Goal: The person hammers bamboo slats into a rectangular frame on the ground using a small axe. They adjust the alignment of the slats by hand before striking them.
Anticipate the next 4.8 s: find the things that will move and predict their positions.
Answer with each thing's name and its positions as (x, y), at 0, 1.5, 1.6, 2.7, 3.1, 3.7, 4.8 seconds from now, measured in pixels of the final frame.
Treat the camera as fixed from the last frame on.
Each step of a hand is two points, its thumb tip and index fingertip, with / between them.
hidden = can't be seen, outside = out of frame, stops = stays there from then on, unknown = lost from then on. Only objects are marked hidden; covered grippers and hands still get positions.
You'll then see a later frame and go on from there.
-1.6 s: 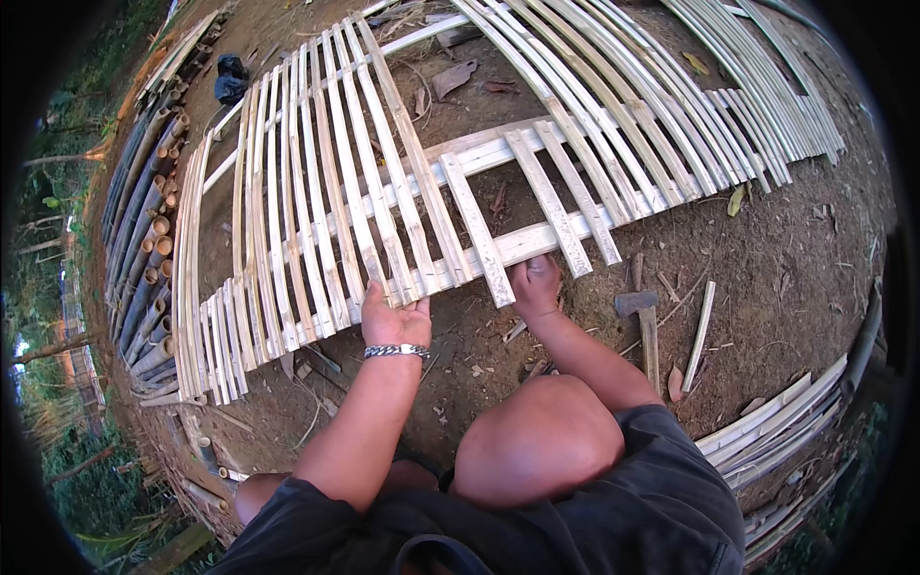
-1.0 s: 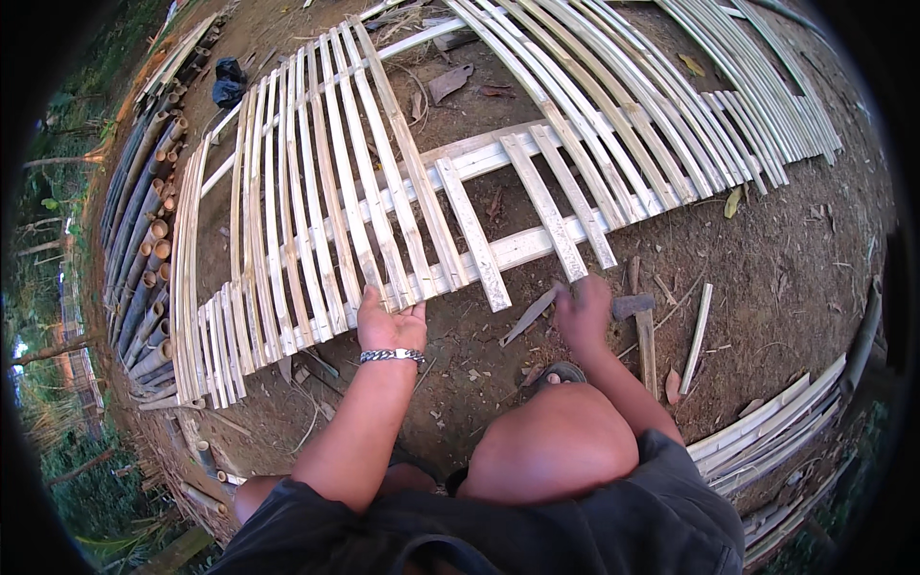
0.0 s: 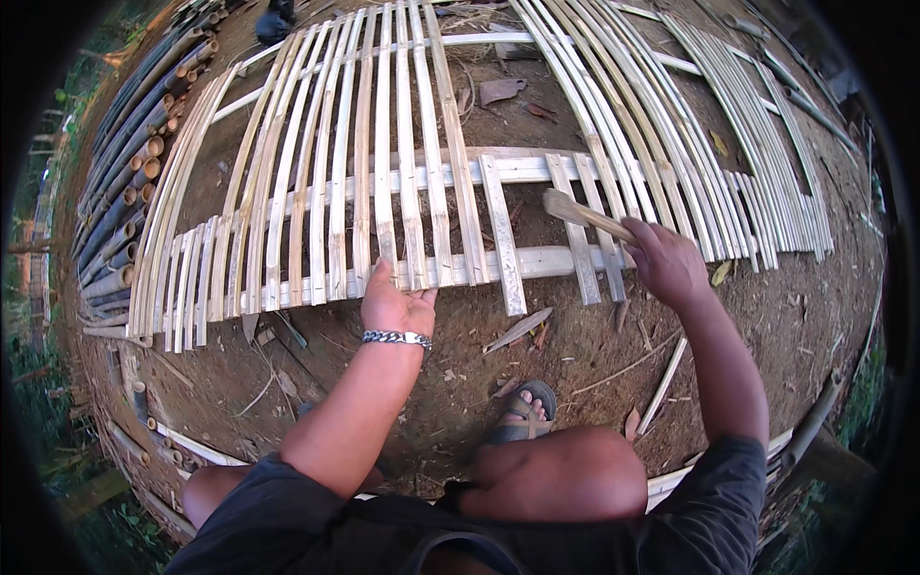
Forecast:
small axe with wooden handle: (592, 218) (537, 194) (535, 191) (647, 333) (670, 370) stops
bamboo slat frame panel: (454, 151) (460, 151) (459, 148) (460, 154) (452, 151) (451, 150) (396, 134)
thick tan bamboo pole: (496, 152) (496, 152) (496, 152) (496, 152) (496, 152) hidden (327, 312)
left hand: (385, 257)/(396, 253) (392, 263)/(404, 262) (393, 262)/(405, 261) (397, 291)/(416, 299) (317, 279)/(349, 269) (252, 269)/(307, 246) (359, 252)/(414, 275)
right hand: (636, 255)/(630, 225) (561, 239)/(563, 192) (563, 237)/(567, 188) (560, 234)/(568, 198) (518, 376)/(518, 353) (519, 209)/(533, 184) (399, 308)/(408, 272)

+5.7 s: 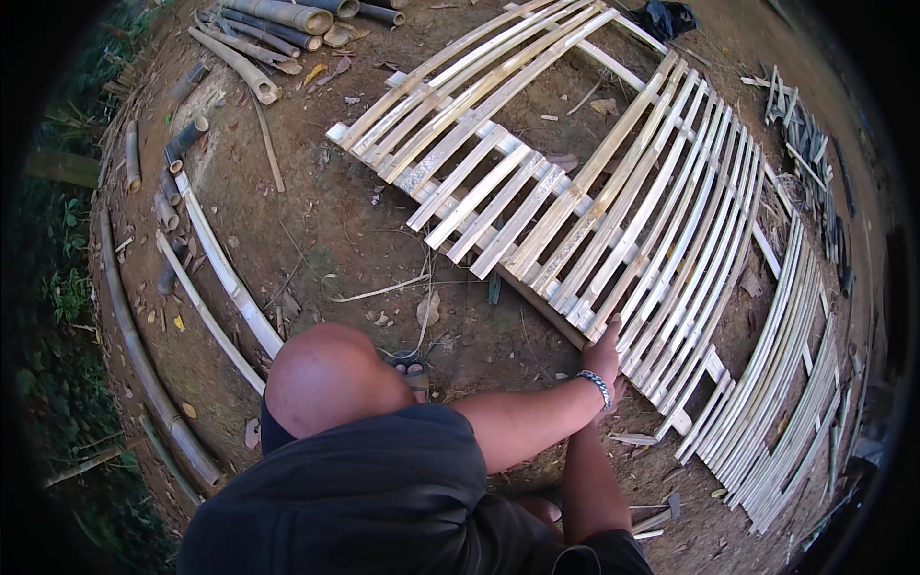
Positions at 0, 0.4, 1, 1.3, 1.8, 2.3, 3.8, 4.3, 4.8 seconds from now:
small axe with wooden handle: (657, 519) (657, 519) (657, 519) (657, 519) (657, 519) (657, 519) (635, 518) (639, 419) (527, 279)
thick tan bamboo pole: (522, 290) (516, 284) (472, 270) (486, 273) (500, 284) (498, 294) hidden hidden (498, 277)
left hand: (617, 317)/(621, 344) (619, 319)/(618, 344) (549, 314)/(542, 329) (390, 216)/(377, 225) (368, 156)/(345, 143) (412, 140)/(405, 110) (372, 115)/(376, 92) (412, 144)/(406, 115) (420, 143)/(412, 113)
right hand: (592, 365)/(595, 361) (598, 363)/(594, 359) (571, 354)/(592, 358) (581, 355)/(602, 363) (581, 354)/(595, 368) (582, 361)/(598, 376) (606, 526)/(607, 531) (601, 441)/(596, 445) (530, 339)/(548, 329)

